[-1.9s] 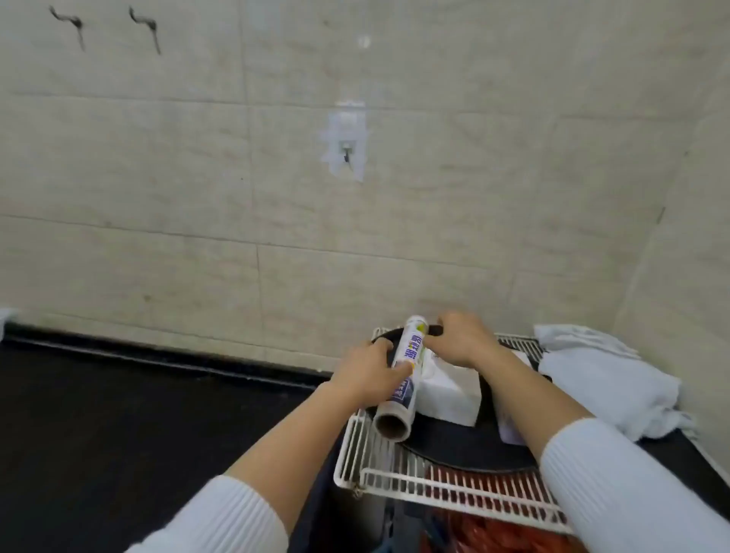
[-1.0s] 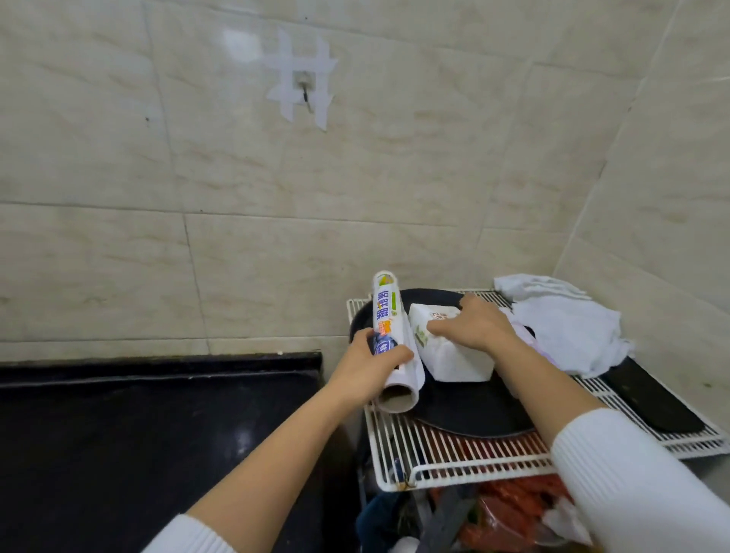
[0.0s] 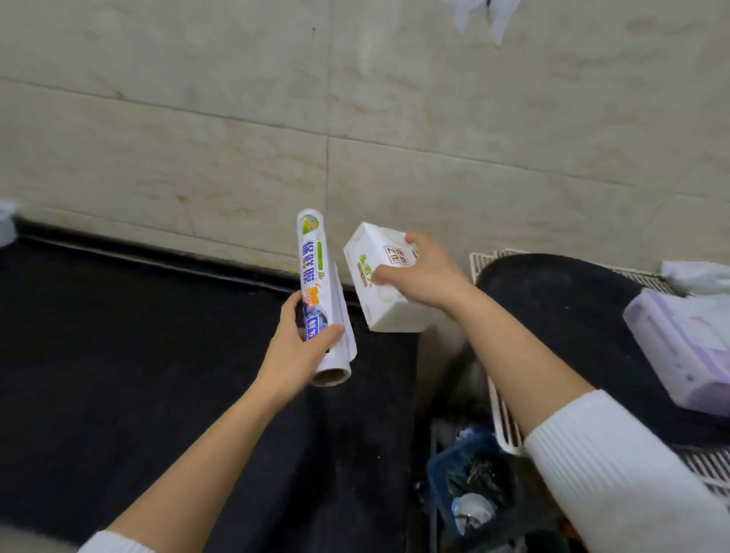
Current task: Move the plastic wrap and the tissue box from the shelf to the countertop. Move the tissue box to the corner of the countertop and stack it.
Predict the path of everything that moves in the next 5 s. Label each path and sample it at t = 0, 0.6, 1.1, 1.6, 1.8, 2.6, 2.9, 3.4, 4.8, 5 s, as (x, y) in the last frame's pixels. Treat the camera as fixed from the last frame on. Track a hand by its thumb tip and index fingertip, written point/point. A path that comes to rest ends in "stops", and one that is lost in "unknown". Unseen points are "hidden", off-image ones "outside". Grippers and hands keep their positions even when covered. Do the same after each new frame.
printed plastic wrap package sleeve: (321, 296) (185, 393) (190, 391) (194, 373) (194, 373) (194, 373) (194, 373) (194, 373) (176, 390) (180, 392)
firm white tissue pack: (390, 277) (250, 393) (248, 394) stops
purple and white cardboard box: (684, 348) (684, 348) (684, 348) (684, 348) (684, 348) (670, 349) (620, 317) (372, 317) (322, 401) (322, 401)
left hand: (342, 327)/(309, 288) (191, 431)/(166, 390) (202, 429)/(163, 397) (320, 299)/(307, 276) (462, 288)/(448, 262) (577, 356)/(543, 330) (558, 342)/(533, 310) (300, 357)/(290, 336) (190, 420)/(164, 405) (199, 429)/(171, 420)
right hand: (373, 273)/(401, 236) (220, 394)/(260, 353) (212, 390)/(259, 349) (360, 284)/(383, 270) (504, 258)/(519, 249) (651, 332)/(671, 311) (610, 307)/(628, 276) (356, 314)/(375, 275) (218, 408)/(260, 360) (217, 412)/(261, 356)

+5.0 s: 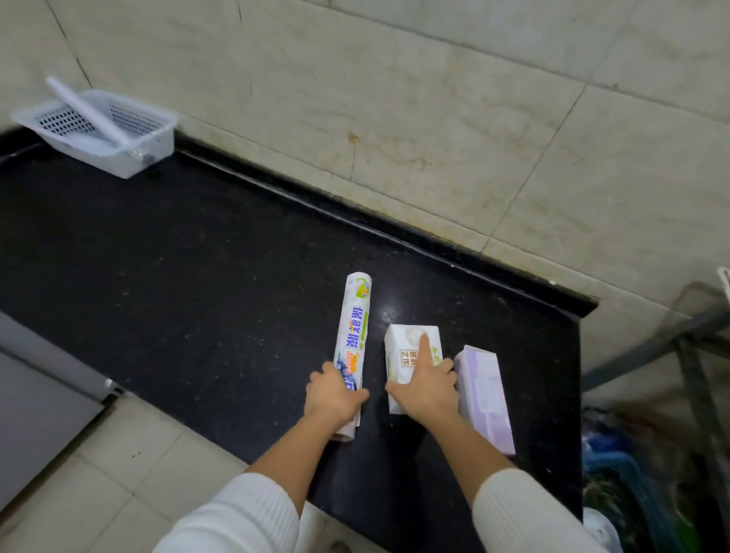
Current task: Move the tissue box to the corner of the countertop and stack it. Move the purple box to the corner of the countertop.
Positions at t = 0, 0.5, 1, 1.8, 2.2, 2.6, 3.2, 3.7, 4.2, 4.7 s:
printed plastic wrap package sleeve: (351, 351) (208, 292) outside outside outside stops
firm white tissue pack: (414, 367) (282, 292) (74, 230) outside outside outside outside stops
left hand: (366, 391)/(334, 372) (223, 330)/(204, 323) (1, 283)/outside outside outside outside outside (98, 221)/(114, 209) (296, 357)/(310, 339) (382, 382)/(385, 351)
right hand: (385, 380)/(430, 331) (261, 309)/(298, 260) (48, 245)/(91, 199) outside outside outside outside (127, 239)/(162, 228) (321, 391)/(363, 382) (463, 401)/(501, 388)

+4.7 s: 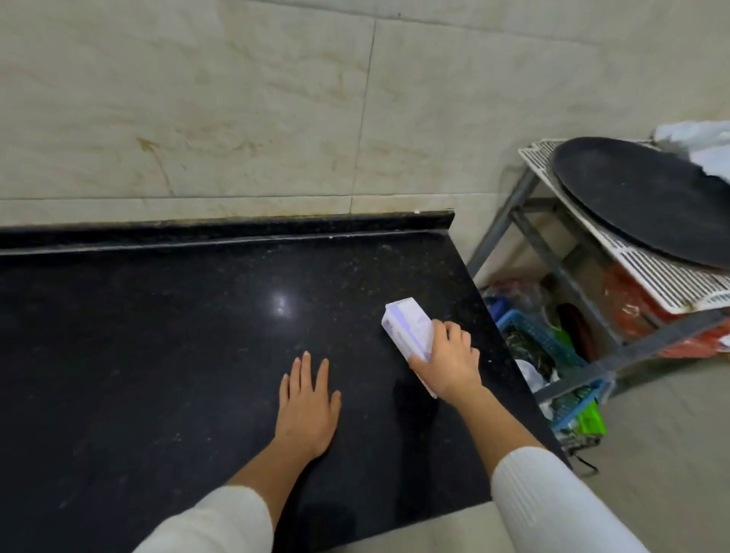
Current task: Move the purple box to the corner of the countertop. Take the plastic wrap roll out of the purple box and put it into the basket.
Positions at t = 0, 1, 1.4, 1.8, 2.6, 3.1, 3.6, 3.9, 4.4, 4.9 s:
purple and white cardboard box: (415, 342) (200, 386) outside outside outside outside outside outside outside outside
left hand: (336, 386)/(320, 354) (115, 476)/(90, 461) outside outside outside outside outside outside outside outside
right hand: (412, 355)/(433, 324) (191, 417)/(205, 367) outside outside outside outside outside outside outside outside

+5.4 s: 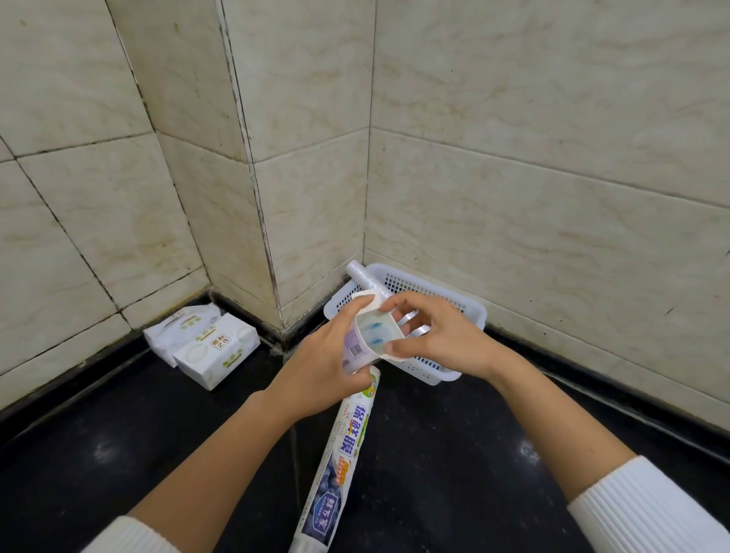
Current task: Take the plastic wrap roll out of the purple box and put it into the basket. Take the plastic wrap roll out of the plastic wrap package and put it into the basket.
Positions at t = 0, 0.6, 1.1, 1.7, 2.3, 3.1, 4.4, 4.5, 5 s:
printed plastic wrap package sleeve: (339, 458) (339, 458) (339, 458) (339, 458) (339, 458) (339, 458) (344, 456) (343, 454) (331, 418)
purple and white cardboard box: (365, 342) (350, 348) (329, 343) (365, 358) (459, 504) (459, 476) stops
rolled clear plastic bundle: (376, 331) (390, 340) (401, 346) (485, 315) (449, 331) (402, 348) (409, 349) stops
left hand: (374, 372)/(374, 294) (369, 373)/(385, 305) (360, 362)/(379, 306) (399, 350)/(391, 301) (466, 470)/(437, 429) (383, 344)/(374, 327) (349, 486)/(341, 456) (346, 485)/(340, 460) (329, 452)/(338, 416)
right hand: (386, 350)/(377, 316) (377, 352)/(376, 345) (416, 355)/(409, 349) (502, 334)/(506, 337) (457, 345)/(460, 337) (420, 346)/(413, 349) (351, 421)/(357, 430) (363, 419)/(358, 426) (364, 345)/(373, 347)

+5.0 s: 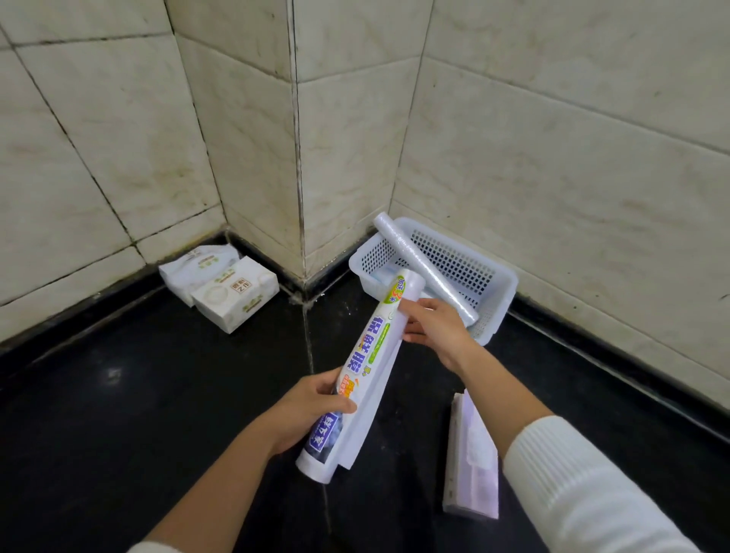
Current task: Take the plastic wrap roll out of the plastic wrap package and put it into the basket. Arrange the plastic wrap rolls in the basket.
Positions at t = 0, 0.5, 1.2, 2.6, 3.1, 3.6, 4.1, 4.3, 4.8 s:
printed plastic wrap package sleeve: (360, 374) (366, 349) (391, 393) (407, 357) stops
thick pale lavender plastic wrap roll: (370, 374) (417, 323) (501, 213) (407, 267) (421, 276) stops
left hand: (360, 407)/(368, 373) (359, 361)/(367, 367) (388, 360)/(390, 353) (374, 271)/(355, 243) (341, 266)/(331, 247) (208, 313)/(198, 296) (198, 280)/(184, 277) (193, 277)/(190, 280) (194, 275)/(192, 277)
right hand: (398, 303)/(404, 306) (452, 259)/(458, 267) (508, 150)/(518, 139) (388, 269)/(398, 231) (370, 254)/(377, 233) (247, 303)/(257, 293) (239, 293)/(261, 302) (238, 292)/(259, 301) (237, 292)/(255, 304)

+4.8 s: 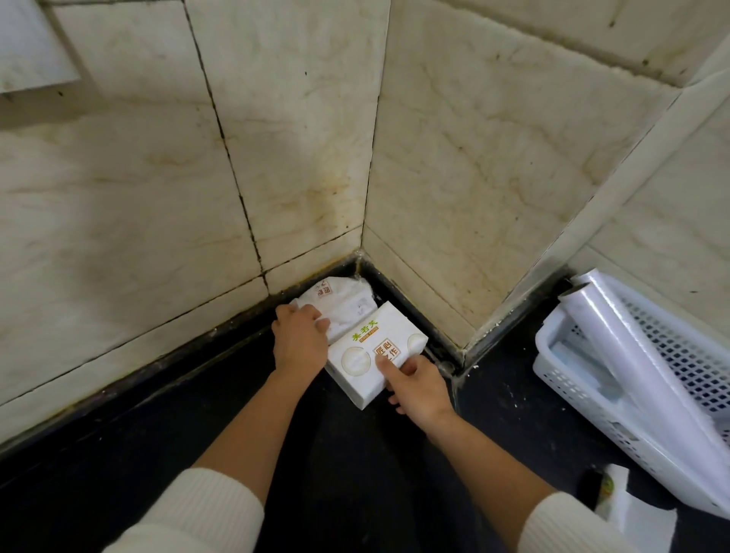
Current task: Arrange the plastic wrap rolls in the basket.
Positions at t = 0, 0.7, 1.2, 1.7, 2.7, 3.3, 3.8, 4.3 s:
thick pale lavender plastic wrap roll: (647, 385) (647, 385) (647, 385) (647, 385) (703, 320) (679, 322) (701, 330) (715, 329)
firm white tissue pack: (376, 352) (361, 311) stops
crumpled white tissue pack: (334, 304) (340, 275) (337, 275) stops
rolled clear plastic bundle: (671, 440) (671, 440) (671, 440) (671, 440) (671, 440) (671, 440) (671, 440) (643, 428)
left hand: (322, 318)/(316, 317) (334, 291)/(332, 287) (351, 313)/(337, 283) (576, 413)/(558, 367) (598, 382)/(556, 336) (599, 383)/(556, 335) (595, 382)/(565, 338) (590, 408)/(602, 378)
right hand: (378, 356)/(393, 371) (362, 323)/(366, 312) (389, 336)/(390, 326) (646, 404)/(642, 397) (689, 342)/(701, 321) (653, 350)/(659, 325) (673, 363)/(681, 336) (647, 451)/(657, 437)

